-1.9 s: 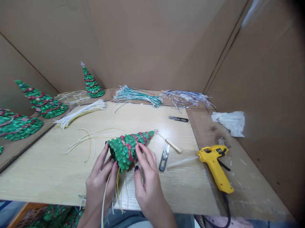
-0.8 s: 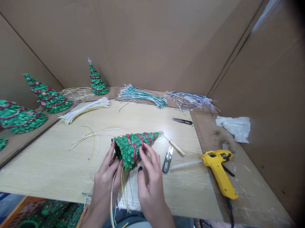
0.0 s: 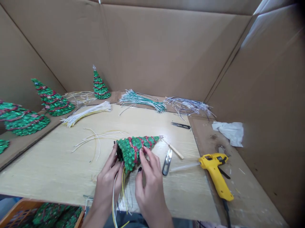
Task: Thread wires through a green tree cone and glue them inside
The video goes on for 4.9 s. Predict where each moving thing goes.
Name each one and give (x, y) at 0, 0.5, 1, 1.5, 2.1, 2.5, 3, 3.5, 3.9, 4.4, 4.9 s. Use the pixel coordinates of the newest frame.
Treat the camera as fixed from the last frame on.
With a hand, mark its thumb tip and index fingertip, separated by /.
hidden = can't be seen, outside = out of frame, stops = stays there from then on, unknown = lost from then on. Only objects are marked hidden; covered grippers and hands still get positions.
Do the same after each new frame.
left hand: (122, 164)/(128, 153) (123, 163)/(130, 158) (121, 159)/(125, 159) (126, 154)/(128, 155) (134, 152)/(135, 149) (136, 152)/(136, 152) (135, 154)/(136, 152) (137, 153)/(138, 152) (135, 152)/(137, 151) (136, 153)/(138, 153) (136, 154)/(137, 154)

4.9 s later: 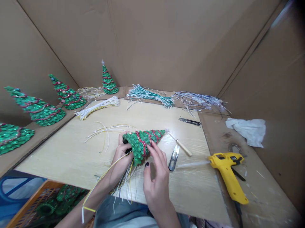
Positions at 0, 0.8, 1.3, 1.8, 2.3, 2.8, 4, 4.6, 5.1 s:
wooden-handled awl: (181, 145) (181, 145) (181, 145) (181, 145) (164, 145) (156, 153) (153, 156) (151, 157) (147, 158)
left hand: (143, 147)/(144, 147) (142, 148)/(142, 147) (131, 148)/(132, 145) unknown
right hand: (151, 165)/(147, 146) (148, 168)/(143, 146) (150, 163)/(151, 144) (190, 153)/(183, 150) (152, 147)/(150, 146) (149, 152)/(145, 149) (149, 155)/(146, 152) (146, 161)/(138, 157) (145, 161)/(136, 151)

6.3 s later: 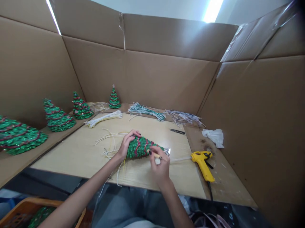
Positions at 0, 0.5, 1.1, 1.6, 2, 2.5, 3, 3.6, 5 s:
green tree cone with red garland and trailing wires: (142, 147) (141, 149) (142, 150) (143, 148) (143, 148) (144, 148) (145, 147) (145, 146) (149, 145)
wooden-handled awl: (158, 157) (148, 163) (146, 164) (148, 163) (151, 162) (150, 162) (149, 162) (170, 154) (171, 163)
left hand: (135, 137)/(139, 139) (135, 140)/(140, 140) (135, 140)/(140, 141) (136, 139)/(141, 140) (137, 138)/(141, 139) (137, 138)/(142, 139) (137, 138)/(142, 139) (141, 144)/(142, 135) (145, 145)/(146, 136)
right hand: (152, 152)/(149, 150) (144, 154)/(143, 155) (144, 155)/(142, 160) (144, 153)/(142, 157) (146, 155)/(145, 152) (145, 155)/(143, 156) (144, 154)/(142, 157) (164, 147)/(163, 144) (165, 155)/(161, 151)

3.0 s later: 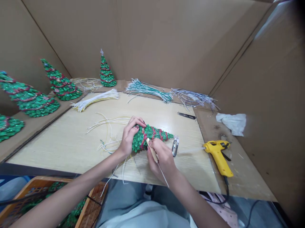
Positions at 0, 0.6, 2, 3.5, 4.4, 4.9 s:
green tree cone with red garland and trailing wires: (148, 136) (149, 136) (155, 134) (154, 134) (150, 133) (150, 133)
wooden-handled awl: (156, 159) (182, 148) (183, 159) (185, 136) (182, 128) (183, 130)
left hand: (139, 127)/(145, 129) (144, 135)/(145, 124) (149, 136)/(150, 124) (145, 137)/(148, 125) (95, 114)/(98, 112) (65, 98)/(69, 100)
right hand: (149, 148)/(147, 153) (174, 138)/(173, 135) (176, 149)/(171, 144) (187, 138)/(187, 138) (184, 140)/(182, 134) (192, 140)/(188, 133)

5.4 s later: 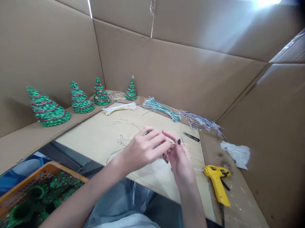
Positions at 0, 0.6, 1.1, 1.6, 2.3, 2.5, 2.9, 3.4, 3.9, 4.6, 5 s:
green tree cone with red garland and trailing wires: (157, 142) (157, 142) (157, 142) (157, 142) (157, 142) (157, 142) (157, 142) (158, 142) (156, 146) (155, 153) (155, 159)
yellow and white wire pair: hidden (180, 149) (172, 145) (172, 148) (162, 148) (158, 148) (206, 150) (195, 154) (195, 154) (191, 158) (189, 158)
left hand: (166, 144)/(166, 146) (157, 144)/(158, 147) (148, 147)/(149, 148) (148, 144)/(150, 143) (145, 144)/(138, 134) (146, 144)/(139, 134) (146, 139)/(146, 134) (148, 141)/(148, 138) (147, 151)/(149, 147) (141, 164)/(150, 160) (142, 174)/(143, 169)
right hand: (175, 137)/(162, 134) (200, 151)/(191, 150) (199, 157)/(194, 156) (196, 155)/(200, 152) (180, 159)/(175, 159) (174, 159)/(169, 162) (171, 155)/(171, 158) (174, 152)/(170, 154) (173, 151)/(170, 151) (170, 151)/(168, 151) (168, 152)/(165, 153)

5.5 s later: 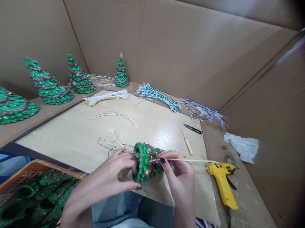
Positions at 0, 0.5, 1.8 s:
yellow and white wire pair: (188, 160) (185, 160) (173, 163)
left hand: (141, 186)/(135, 179) (136, 183)/(143, 163) (131, 161)/(130, 168)
right hand: (162, 157)/(159, 160) (162, 159)/(158, 162) (184, 160)/(182, 159)

